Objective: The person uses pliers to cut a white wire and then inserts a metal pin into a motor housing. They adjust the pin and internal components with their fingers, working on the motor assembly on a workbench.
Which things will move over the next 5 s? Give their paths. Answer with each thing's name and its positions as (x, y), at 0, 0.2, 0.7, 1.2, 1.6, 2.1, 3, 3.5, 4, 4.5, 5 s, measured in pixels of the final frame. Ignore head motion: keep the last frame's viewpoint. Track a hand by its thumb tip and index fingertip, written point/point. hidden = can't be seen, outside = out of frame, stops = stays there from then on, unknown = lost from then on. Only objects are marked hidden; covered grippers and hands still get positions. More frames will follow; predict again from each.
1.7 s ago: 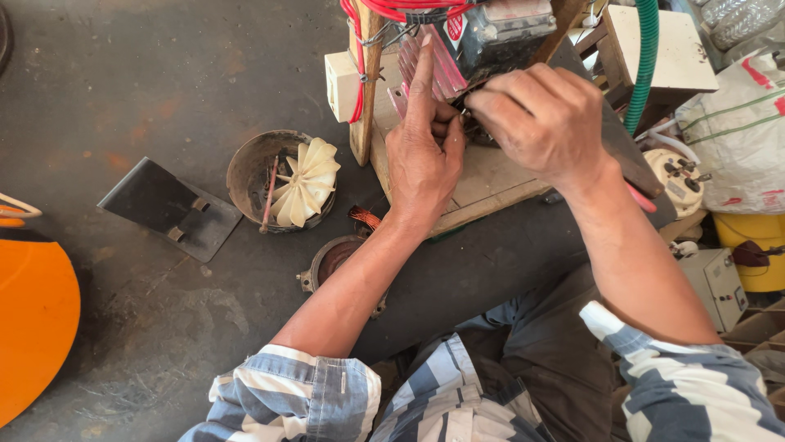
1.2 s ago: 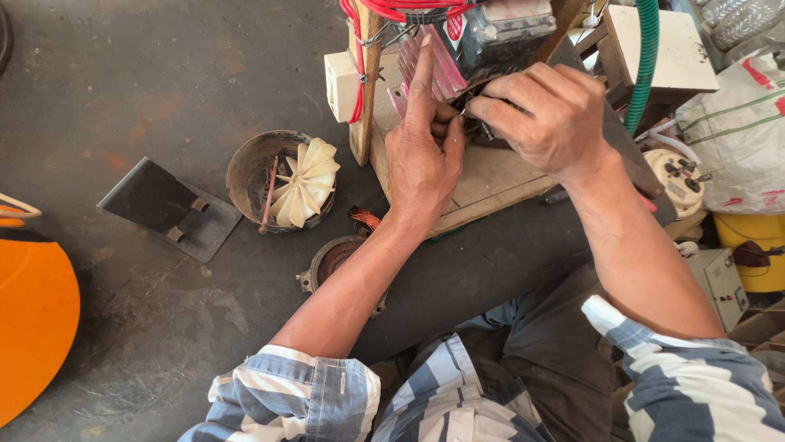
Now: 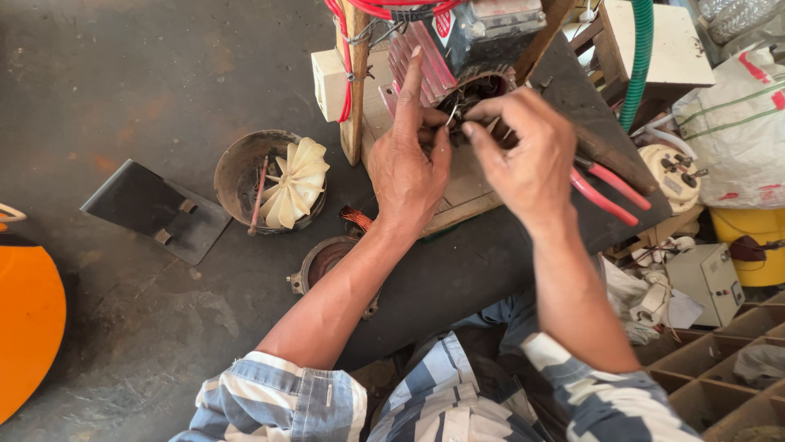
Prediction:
right hand: (466, 121)/(473, 112) (451, 128)/(466, 123) (451, 116)/(463, 118) (462, 114)/(470, 95) (458, 120)/(472, 98) (473, 101)/(484, 92) (456, 102)/(464, 95) (453, 106)/(465, 99) (448, 121)/(459, 115) (451, 115)/(458, 116) (448, 104)/(461, 110)

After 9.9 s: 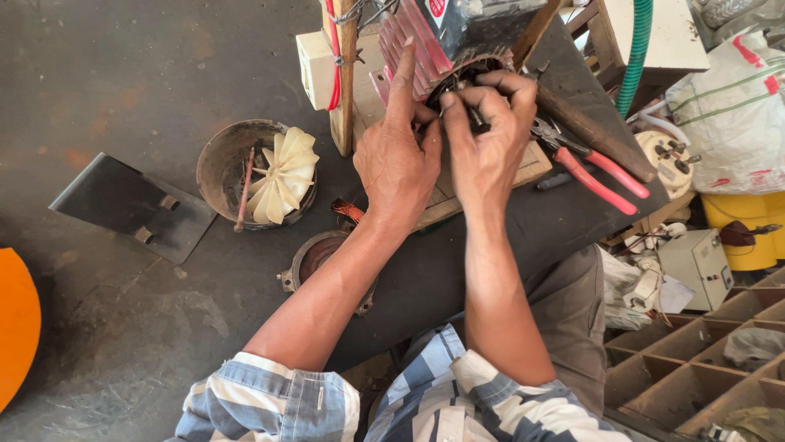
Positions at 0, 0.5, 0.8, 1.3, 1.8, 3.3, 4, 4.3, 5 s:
left hand: (434, 121)/(399, 44) (433, 126)/(404, 43) (431, 127)/(402, 44) (432, 127)/(402, 45) (431, 128)/(403, 44) (429, 118)/(391, 48) (429, 124)/(394, 42) (430, 121)/(412, 49) (423, 110)/(404, 33)
right hand: (448, 99)/(460, 101) (458, 91)/(468, 78) (457, 88)/(462, 82) (459, 88)/(465, 78) (462, 86)/(470, 84) (439, 101)/(448, 102) (455, 104)/(456, 99) (460, 121)/(463, 105) (452, 125)/(455, 111)

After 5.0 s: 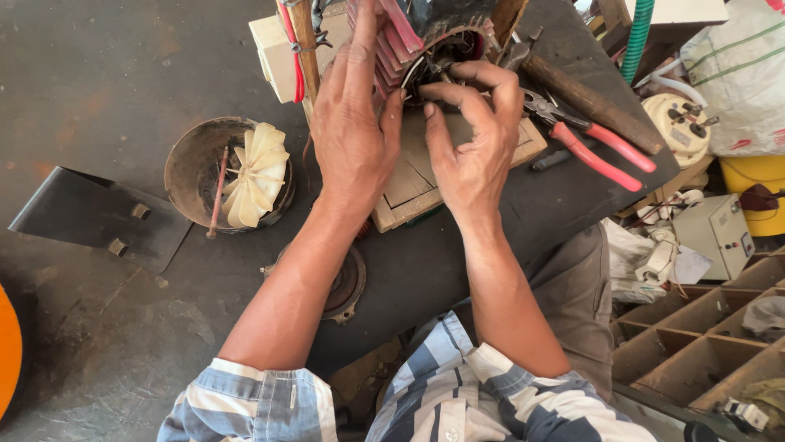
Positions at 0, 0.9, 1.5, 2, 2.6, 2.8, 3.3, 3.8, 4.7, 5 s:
left hand: (397, 94)/(361, 11) (399, 91)/(363, 12) (398, 93)/(363, 15) (396, 92)/(367, 13) (397, 83)/(366, 13) (399, 80)/(367, 12) (394, 78)/(365, 8) (396, 129)/(404, 93) (414, 161)/(408, 111) (414, 158)/(407, 122)
right hand: (430, 109)/(431, 94) (416, 106)/(423, 100) (415, 103)/(424, 102) (416, 97)/(432, 102) stops

